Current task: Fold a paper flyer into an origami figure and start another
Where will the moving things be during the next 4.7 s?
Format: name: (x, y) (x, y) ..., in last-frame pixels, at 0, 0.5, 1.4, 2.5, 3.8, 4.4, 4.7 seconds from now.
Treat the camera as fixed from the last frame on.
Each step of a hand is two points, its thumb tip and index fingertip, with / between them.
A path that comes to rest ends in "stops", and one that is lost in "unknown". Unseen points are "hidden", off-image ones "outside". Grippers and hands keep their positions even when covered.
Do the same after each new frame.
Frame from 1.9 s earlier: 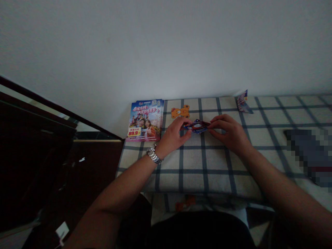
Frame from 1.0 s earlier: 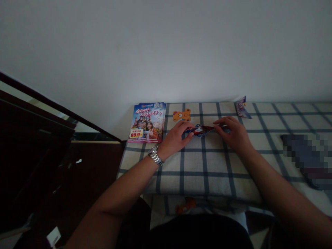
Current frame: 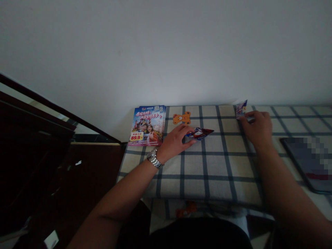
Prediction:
folded colorful paper boat: (242, 112) (221, 116) (201, 126) (203, 129) (202, 130) stops
left hand: (195, 141)/(195, 133) (192, 136)/(193, 135) (190, 132)/(190, 129) (193, 135)/(194, 132) (193, 135)/(196, 127) (193, 138)/(193, 121) (192, 138)/(192, 121)
right hand: (241, 118)/(243, 117) (229, 122)/(229, 121) (210, 138)/(207, 136) (215, 133)/(212, 132) (215, 133)/(213, 131) (214, 131)/(214, 128) (214, 132)/(213, 129)

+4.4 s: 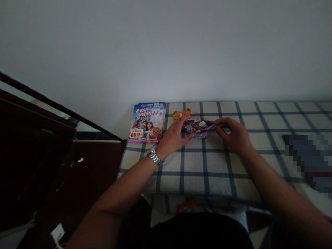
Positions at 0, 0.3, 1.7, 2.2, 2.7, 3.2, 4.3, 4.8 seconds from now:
left hand: (193, 135)/(192, 117) (191, 135)/(191, 117) (193, 133)/(195, 128) (196, 134)/(196, 125) (196, 137)/(197, 128) stops
right hand: (214, 127)/(214, 124) (214, 128)/(213, 125) (206, 138)/(201, 127) (206, 137)/(202, 126) (205, 138)/(201, 127) (204, 138)/(200, 127) stops

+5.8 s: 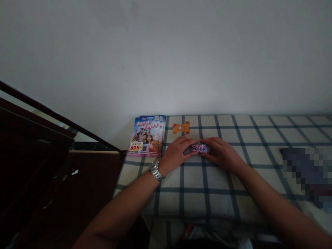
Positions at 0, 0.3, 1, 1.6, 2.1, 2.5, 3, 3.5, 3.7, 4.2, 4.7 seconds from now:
folded colorful paper boat: (199, 148) (199, 148) (199, 148) (199, 152) (228, 132) (261, 122) (269, 120) (269, 123) (271, 123) (275, 126) (275, 126)
folded colorful paper boat: (199, 147) (199, 146) (199, 147) (199, 150) (226, 131) (258, 119) (267, 119) (266, 121) (268, 121) stops
right hand: (203, 153)/(200, 142) (204, 153)/(200, 141) (204, 154)/(200, 142) (205, 158)/(199, 148) (234, 139)/(231, 135) (267, 123)/(264, 121) (274, 123)/(272, 120) (273, 127)/(273, 124) (273, 126)/(275, 121) (226, 137)/(224, 133) (200, 144)/(200, 144)

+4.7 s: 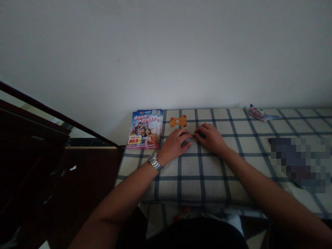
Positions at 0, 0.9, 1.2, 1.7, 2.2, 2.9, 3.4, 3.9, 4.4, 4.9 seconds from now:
colorful paper flyer: (145, 129) (145, 129) (145, 129) (145, 129) (145, 129) (146, 131) (148, 129) (186, 133) (190, 135) (190, 134)
left hand: (191, 143)/(193, 137) (184, 143)/(187, 138) (154, 145)/(155, 141) (150, 152)/(151, 144) (148, 150)/(152, 144) (148, 148)/(151, 143) (150, 142)/(151, 142) (192, 151)/(194, 149) (204, 152)/(203, 148) (191, 141)/(191, 128)
right hand: (196, 135)/(195, 135) (198, 136)/(197, 136) (198, 137)/(196, 136) (198, 137)/(197, 137) (199, 137)/(198, 138) (199, 137)/(198, 138) (199, 136)/(199, 137) (205, 131)/(201, 128) (202, 135)/(198, 127) (201, 135)/(197, 129)

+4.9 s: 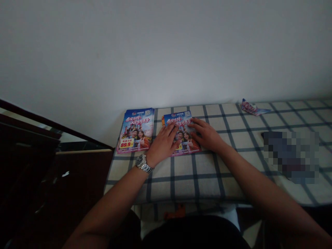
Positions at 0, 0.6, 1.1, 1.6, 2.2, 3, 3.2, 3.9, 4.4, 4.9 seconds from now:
colorful paper flyer: (181, 133) (180, 134) (180, 134) (180, 134) (179, 133) (178, 133) (179, 134) (182, 138) stops
left hand: (181, 140)/(180, 127) (179, 141)/(179, 128) (184, 157)/(182, 145) (183, 158)/(181, 146) (181, 151)/(179, 148) (179, 145)/(180, 144) (179, 148)/(180, 141) (177, 143)/(177, 136) (179, 144)/(180, 139) (178, 141)/(180, 134)
right hand: (191, 134)/(187, 127) (191, 139)/(185, 131) (191, 140)/(186, 131) (190, 140)/(185, 131) (191, 139)/(187, 135) (192, 142)/(191, 143) (193, 138)/(191, 139) (194, 136)/(195, 138) (192, 141)/(194, 139) (191, 138)/(192, 137)

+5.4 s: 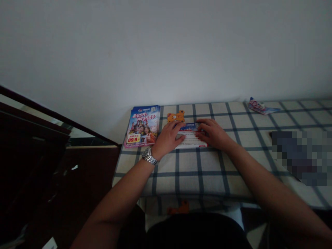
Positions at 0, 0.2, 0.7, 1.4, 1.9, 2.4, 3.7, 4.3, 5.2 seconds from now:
left hand: (185, 136)/(187, 125) (184, 136)/(187, 126) (184, 136)/(186, 124) (181, 135)/(184, 125) (181, 134)/(184, 126) (181, 133)/(182, 127) stops

